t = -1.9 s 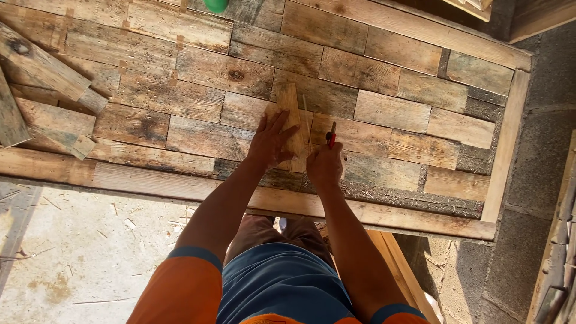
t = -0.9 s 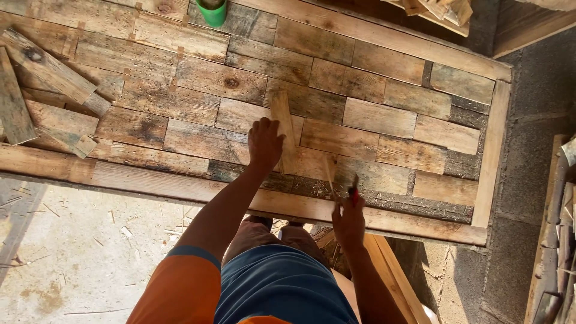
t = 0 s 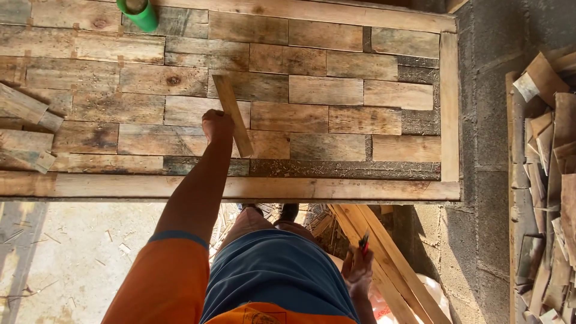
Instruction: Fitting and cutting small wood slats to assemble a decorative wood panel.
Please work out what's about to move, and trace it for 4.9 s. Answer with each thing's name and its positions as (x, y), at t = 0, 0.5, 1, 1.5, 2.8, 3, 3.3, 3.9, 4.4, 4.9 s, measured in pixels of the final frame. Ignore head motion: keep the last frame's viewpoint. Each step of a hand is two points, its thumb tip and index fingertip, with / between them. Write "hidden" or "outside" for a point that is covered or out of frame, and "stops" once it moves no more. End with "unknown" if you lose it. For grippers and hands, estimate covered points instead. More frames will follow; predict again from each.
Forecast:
red utility knife: (364, 247) (339, 171) (349, 167) (344, 167) (342, 157) (343, 157) (344, 157) (342, 159) (338, 158) (337, 157)
light tan wood slat: (233, 115) (288, 159) (294, 169) stops
left hand: (227, 115)/(218, 123) (274, 163)/(276, 161) (254, 185)/(255, 183) (250, 188)/(246, 175) (242, 190)/(248, 171) (243, 190)/(248, 172) (245, 190)/(248, 172) (245, 190)/(248, 172) (249, 193)/(249, 171) (254, 187)/(249, 172)
right hand: (352, 251)/(350, 246) (324, 176)/(326, 170) (336, 166)/(334, 167) (330, 166)/(330, 165) (322, 164)/(328, 168) (323, 165)/(329, 169) (323, 165)/(329, 168) (321, 174)/(330, 166) (319, 173)/(329, 162) (321, 172)/(330, 161)

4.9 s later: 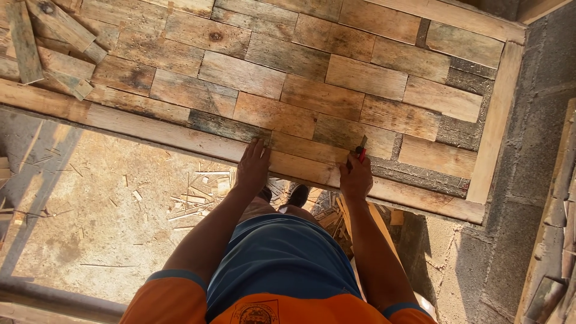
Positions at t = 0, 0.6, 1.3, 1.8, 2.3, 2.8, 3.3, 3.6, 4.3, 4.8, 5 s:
red utility knife: (359, 152) (361, 154) (343, 188) (322, 173) (282, 157) (279, 149) (270, 144) (270, 145) (278, 151) (275, 138) (265, 120)
dark-streaked greenish wood slat: (24, 42) (24, 42) (24, 42) (24, 42) (24, 42) (47, 43) (72, 42) (73, 42) (61, 27) (73, 9) (137, 25)
left hand: (270, 162)/(268, 146) (271, 164)/(269, 147) (242, 197)/(234, 179) (147, 140)/(142, 139) (101, 84)/(100, 82) (77, 82)/(50, 79) (109, 70)/(99, 67) (121, 64)/(82, 71) (105, 53)/(103, 56) (87, 52)/(91, 48) (133, 75)/(134, 63)
right hand: (339, 164)/(350, 155) (339, 164)/(352, 156) (334, 200)/(333, 194) (316, 188)/(314, 182) (278, 171)/(276, 165) (273, 165)/(273, 158) (265, 160)/(264, 155) (265, 162)/(266, 156) (271, 167)/(271, 161) (266, 155)/(268, 149) (254, 137)/(255, 132)

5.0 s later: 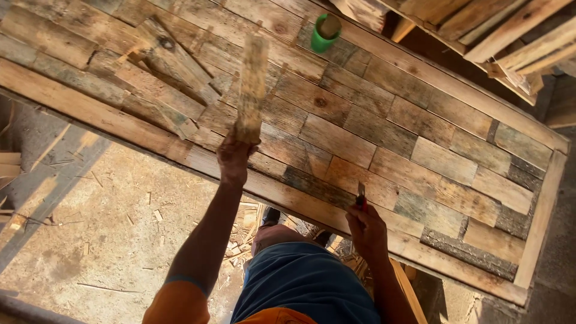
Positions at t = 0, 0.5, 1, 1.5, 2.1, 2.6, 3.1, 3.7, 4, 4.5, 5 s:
red utility knife: (361, 201) (452, 234) (468, 279) (488, 278) (481, 272) (477, 269) (480, 265) stops
dark-streaked greenish wood slat: (251, 89) (385, 210) (435, 263) (456, 258) (450, 254) (447, 254) stops
left hand: (234, 134)/(235, 121) (329, 213)/(343, 197) (399, 246)/(412, 236) (396, 248)/(401, 242) (398, 253)/(409, 240) (399, 253)/(411, 242) (400, 254)/(411, 244) (401, 254)/(411, 245) (397, 254)/(411, 245) stops
right hand: (348, 215)/(347, 209) (434, 231)/(442, 224) (458, 274)/(457, 269) (479, 270)/(479, 266) (470, 265)/(470, 262) (467, 264)/(466, 261) (465, 261)/(465, 260) (462, 260)/(463, 260) stops

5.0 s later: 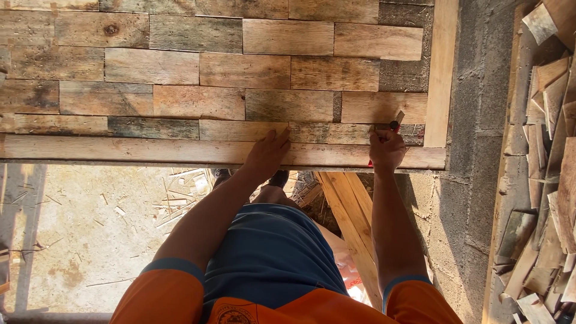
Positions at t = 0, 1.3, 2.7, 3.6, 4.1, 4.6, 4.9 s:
red utility knife: (393, 128) (304, 125) (304, 125) (302, 108) (233, 71) (221, 57) (222, 58)
dark-streaked greenish wood slat: (332, 133) (331, 132) (332, 132) (302, 114) (241, 106) (224, 91) (223, 90)
left hand: (277, 156)/(288, 140) (283, 154)/(292, 136) (282, 159)/(293, 137) (310, 127)/(311, 128) (227, 93)/(231, 91) (211, 82)/(202, 60) (210, 81)/(209, 66)
right hand: (372, 133)/(375, 134) (319, 131)/(306, 118) (317, 130)/(309, 121) (318, 114)/(311, 99) (239, 85)/(236, 55) (223, 68)/(224, 48) (225, 71)/(226, 49)

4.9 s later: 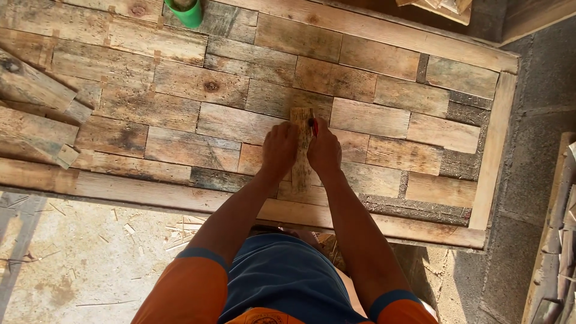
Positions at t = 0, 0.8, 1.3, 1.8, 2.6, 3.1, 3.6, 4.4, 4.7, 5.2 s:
red utility knife: (313, 125) (314, 128) (316, 128) (313, 126) (314, 128) (314, 136) (315, 142) (315, 157) (316, 164) (317, 170)
left hand: (289, 138)/(291, 124) (306, 164)/(302, 133) (305, 163)/(303, 132) (307, 164)/(303, 133) stops
right hand: (314, 137)/(319, 118) (316, 150)/(319, 124) (319, 142)/(323, 123) (316, 139)/(320, 122) (315, 148)/(320, 125) (316, 152)/(320, 133) (315, 165)/(320, 140) (319, 173)/(321, 153) (320, 180)/(323, 160) (321, 188)/(322, 167)

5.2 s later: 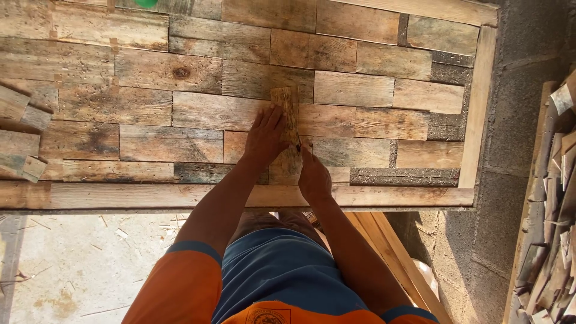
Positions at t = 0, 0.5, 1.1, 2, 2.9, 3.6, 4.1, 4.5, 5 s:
red utility knife: (300, 148) (304, 161) (312, 148) (313, 144) (319, 152) (410, 192) (441, 196) (439, 180) (438, 174)
dark-streaked greenish wood slat: (287, 132) (288, 132) (286, 132) (285, 130) (283, 128) (360, 187) (403, 182) (395, 173) (392, 171)
left hand: (290, 146)/(284, 113) (291, 146)/(285, 112) (279, 114)/(279, 109) (268, 112)/(280, 105) (226, 242)/(222, 233) (324, 177)/(323, 169) (346, 185)/(351, 177) (340, 190)/(349, 175) (343, 191)/(353, 175)
right hand: (306, 166)/(305, 145) (308, 176)/(308, 158) (287, 169)/(302, 156) (280, 163)/(304, 149) (302, 168)/(309, 161) (398, 192)/(399, 187) (440, 188)/(438, 187) (432, 173)/(429, 172) (426, 170)/(427, 168)

